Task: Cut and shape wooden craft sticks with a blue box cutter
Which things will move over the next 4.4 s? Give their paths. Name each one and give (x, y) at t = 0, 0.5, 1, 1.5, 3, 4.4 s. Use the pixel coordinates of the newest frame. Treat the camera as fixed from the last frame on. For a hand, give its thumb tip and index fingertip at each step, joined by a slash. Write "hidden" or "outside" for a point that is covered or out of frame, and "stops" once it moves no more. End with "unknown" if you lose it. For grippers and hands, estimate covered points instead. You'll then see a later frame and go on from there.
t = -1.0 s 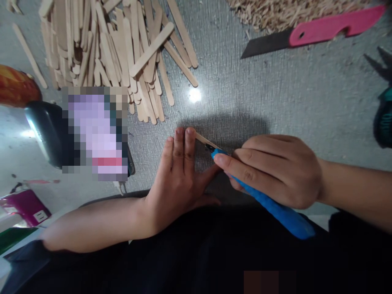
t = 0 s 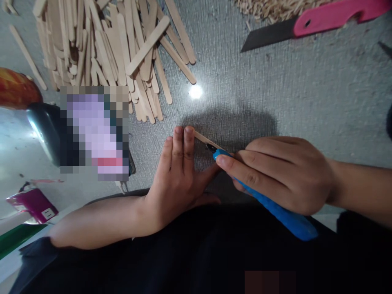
blue box cutter: (258, 194) (262, 196) (265, 197) (270, 193) (276, 197) (287, 204)
wooden craft stick: (205, 140) (205, 140) (205, 140) (206, 138) (207, 141) (216, 159)
left hand: (222, 196)/(225, 148) (222, 197)/(227, 148) (221, 194)/(229, 149) (217, 198)/(227, 150) (214, 189)/(226, 154) (216, 170)/(228, 133)
right hand: (235, 172)/(219, 162) (236, 173)/(222, 161) (237, 173)/(223, 165) (236, 170)/(225, 161) (238, 175)/(229, 175) (233, 188)/(223, 182)

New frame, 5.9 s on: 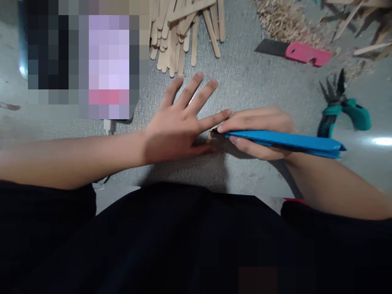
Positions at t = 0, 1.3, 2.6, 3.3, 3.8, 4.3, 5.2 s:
blue box cutter: (276, 141) (278, 135) (280, 143) (256, 174) (258, 173) (260, 171) (263, 172)
right hand: (228, 137)/(218, 138) (229, 137)/(218, 133) (233, 140)/(223, 133) (222, 152)/(223, 160) unknown

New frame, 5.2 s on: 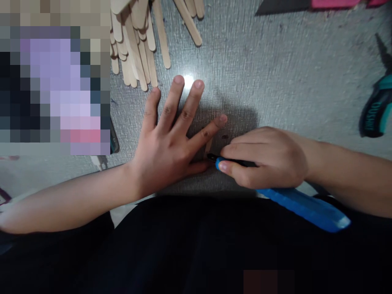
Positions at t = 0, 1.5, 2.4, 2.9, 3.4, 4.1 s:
blue box cutter: (277, 193) (328, 166) (347, 140) (360, 121) (314, 157) (313, 164)
wooden craft stick: (208, 147) (208, 141) (208, 130) (211, 147) (198, 150) (208, 154)
left hand: (208, 160)/(227, 116) (207, 157)/(224, 113) (209, 155)/(203, 120) (193, 140)/(195, 139) (190, 134)/(186, 139) (201, 153)/(200, 150)
right hand: (224, 162)/(231, 170) (248, 159)/(243, 139) unknown

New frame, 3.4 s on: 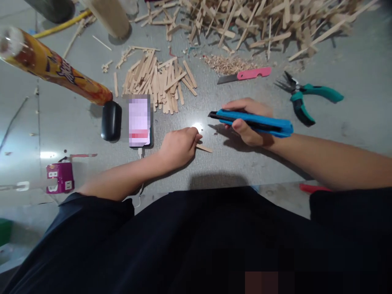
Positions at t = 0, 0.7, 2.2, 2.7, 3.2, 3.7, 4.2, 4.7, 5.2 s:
blue box cutter: (251, 123) (255, 127) (236, 92) (224, 125) (223, 136) stops
wooden craft stick: (202, 148) (208, 146) (206, 136) (206, 133) stops
left hand: (195, 135)/(194, 142) (203, 144)/(203, 145) (195, 135)/(200, 136) (197, 133)/(196, 137) stops
right hand: (229, 124)/(221, 110) (226, 128)/(216, 118) (216, 130)/(210, 112) (216, 129)/(217, 123) (212, 141)/(229, 138) (211, 141)/(221, 136) (213, 140)/(227, 135) stops

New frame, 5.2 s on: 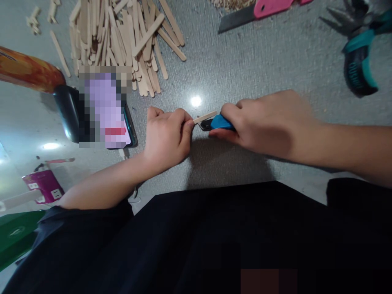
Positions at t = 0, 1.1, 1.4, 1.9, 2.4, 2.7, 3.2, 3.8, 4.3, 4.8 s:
right hand: (211, 132)/(231, 119) (212, 131)/(237, 122) (213, 133)/(235, 120) (213, 132)/(232, 118) (212, 131)/(237, 120) stops

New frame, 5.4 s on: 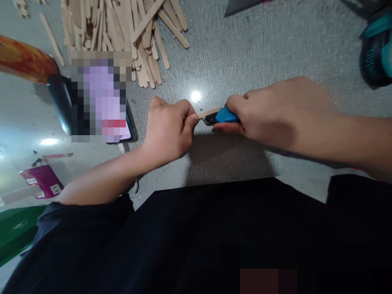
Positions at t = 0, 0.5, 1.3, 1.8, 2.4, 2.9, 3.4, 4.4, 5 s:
blue box cutter: (228, 116) (229, 115) (229, 115) (228, 116) (228, 116) (229, 115) (230, 115) (236, 119) (232, 135)
wooden craft stick: (207, 113) (208, 114) (207, 114) (207, 114) (208, 113) (209, 113) (209, 113) hidden (195, 123)
right hand: (212, 124)/(241, 119) (212, 128)/(240, 116) (214, 127)/(241, 116) (215, 131)/(242, 115) (216, 129)/(246, 115) (219, 129)/(242, 113) (220, 130)/(250, 110) (221, 118)/(219, 98) (228, 131)/(200, 119)

